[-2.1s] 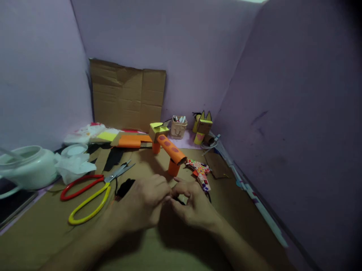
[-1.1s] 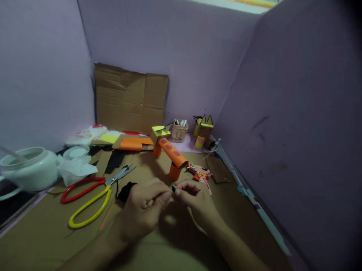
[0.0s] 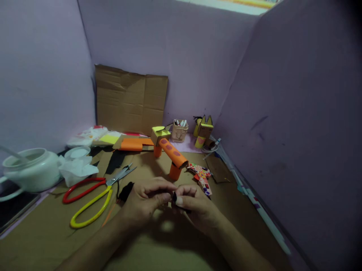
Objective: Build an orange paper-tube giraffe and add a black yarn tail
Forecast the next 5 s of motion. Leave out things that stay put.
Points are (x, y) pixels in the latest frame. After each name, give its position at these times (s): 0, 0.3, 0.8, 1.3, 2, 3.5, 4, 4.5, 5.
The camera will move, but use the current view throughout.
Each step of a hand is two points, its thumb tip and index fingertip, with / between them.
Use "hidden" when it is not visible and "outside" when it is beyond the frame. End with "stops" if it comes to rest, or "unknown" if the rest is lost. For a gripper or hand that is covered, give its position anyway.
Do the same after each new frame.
short black yarn bundle: (174, 198) (173, 203) (172, 193) (173, 194) (175, 193) (174, 195) (173, 192) (177, 195) (172, 191)
left hand: (172, 195)/(178, 194) (171, 198)/(176, 201) (171, 195)/(170, 200) (174, 196)/(170, 200) (172, 192)/(173, 196) (172, 194)/(177, 191) (174, 191)/(175, 191) (170, 188)/(172, 189) (169, 184)/(169, 188)
right hand: (175, 201)/(176, 203) (174, 206)/(174, 207) (173, 193)/(174, 200) (175, 194)/(175, 198) (176, 194)/(176, 198) (174, 193)/(177, 199) (172, 192)/(172, 196) (173, 193)/(168, 194) (173, 195)/(166, 190)

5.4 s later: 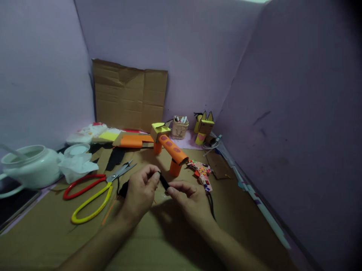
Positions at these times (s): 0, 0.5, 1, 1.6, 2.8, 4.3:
short black yarn bundle: (164, 182) (161, 183) (145, 163) (140, 163) (131, 158) (131, 158)
left hand: (161, 173)/(160, 176) (157, 174)/(156, 179) (141, 157)/(142, 162) (134, 159)/(137, 163) (125, 156)/(128, 156) (126, 156)/(129, 158)
right hand: (168, 190)/(165, 188) (182, 178)/(179, 174) (184, 164)/(191, 149) (177, 160)/(178, 144) (173, 161)/(183, 147) (165, 140)/(167, 142)

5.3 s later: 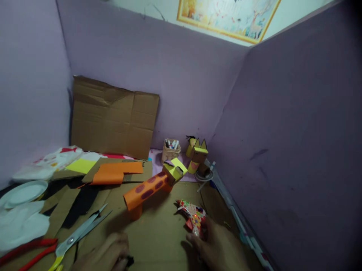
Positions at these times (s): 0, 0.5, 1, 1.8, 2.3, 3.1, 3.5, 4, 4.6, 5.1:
short black yarn bundle: hidden hidden (152, 270) (164, 269) outside outside outside outside outside outside

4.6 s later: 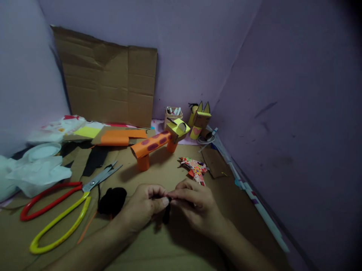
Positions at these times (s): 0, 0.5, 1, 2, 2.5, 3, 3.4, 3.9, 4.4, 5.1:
short black yarn bundle: (167, 212) (165, 215) (167, 210) (167, 199) (169, 201) (169, 202) (140, 179) (118, 159) stops
colorful patterned glue gun: (196, 169) (196, 169) (196, 169) (196, 169) (196, 169) (196, 169) (194, 172) (201, 167) (187, 149) (158, 145)
left hand: (175, 200)/(170, 204) (171, 201)/(165, 204) (175, 200)/(172, 203) (166, 202)/(172, 205) (164, 205)/(173, 206) (164, 205)/(170, 211) (142, 177)/(149, 177) (119, 158)/(127, 154) (117, 158)/(124, 154) (114, 159)/(123, 156)
right hand: (175, 200)/(166, 196) (174, 200)/(169, 200) (174, 201)/(172, 202) (173, 202)/(171, 203) (174, 203)/(173, 206) (173, 204)/(172, 207) (200, 172)/(206, 184) (198, 179)/(200, 179) (184, 167)/(183, 166) (156, 161)/(155, 156)

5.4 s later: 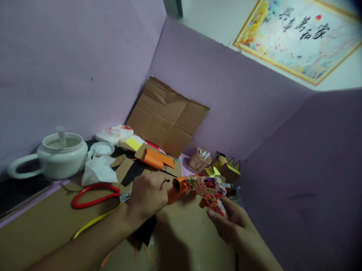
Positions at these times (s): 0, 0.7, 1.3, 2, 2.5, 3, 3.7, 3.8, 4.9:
short black yarn bundle: (165, 183) (165, 182) (162, 181) (167, 184) (179, 187) (179, 188) (175, 195) (174, 196) (174, 174)
colorful patterned glue gun: (209, 190) (209, 190) (237, 216) (235, 225) (234, 230) stops
left hand: (164, 183)/(169, 182) (163, 182)/(169, 182) (163, 180)/(168, 177) (172, 182)/(175, 181) (179, 187)/(184, 192) (186, 184)/(185, 188) (190, 191)/(178, 196) (188, 191)/(178, 196) (182, 176)/(181, 180)
right hand: (207, 206)/(202, 202) (205, 206)/(203, 206) (242, 231)/(233, 212) (215, 203)/(208, 205) (182, 187)/(178, 189) (187, 187)/(185, 190) (188, 192)/(186, 194) (188, 193)/(186, 195) (193, 190)/(187, 171)

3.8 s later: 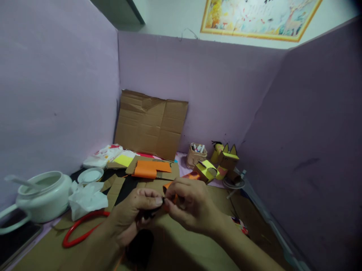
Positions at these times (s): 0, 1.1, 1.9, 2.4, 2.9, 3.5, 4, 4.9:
short black yarn bundle: (153, 211) (158, 183) (160, 183) (161, 185) (161, 187) (163, 194) (167, 188) (169, 186)
orange paper-tube giraffe: (191, 178) (183, 185) (183, 183) (181, 186) (180, 189) (179, 188) stops
left hand: (166, 200)/(159, 208) (166, 183)/(167, 187) (168, 183)/(169, 186) (167, 184)/(171, 187) (167, 185)/(171, 188) (170, 181)/(166, 186) (170, 183)/(168, 186) (170, 185)/(170, 187)
right hand: (168, 202)/(167, 205) (182, 194)/(171, 176) (180, 193)/(171, 174) (178, 193)/(172, 186) (178, 193)/(170, 189) (178, 192)/(170, 189) (179, 195)/(174, 186) (181, 196)/(173, 185)

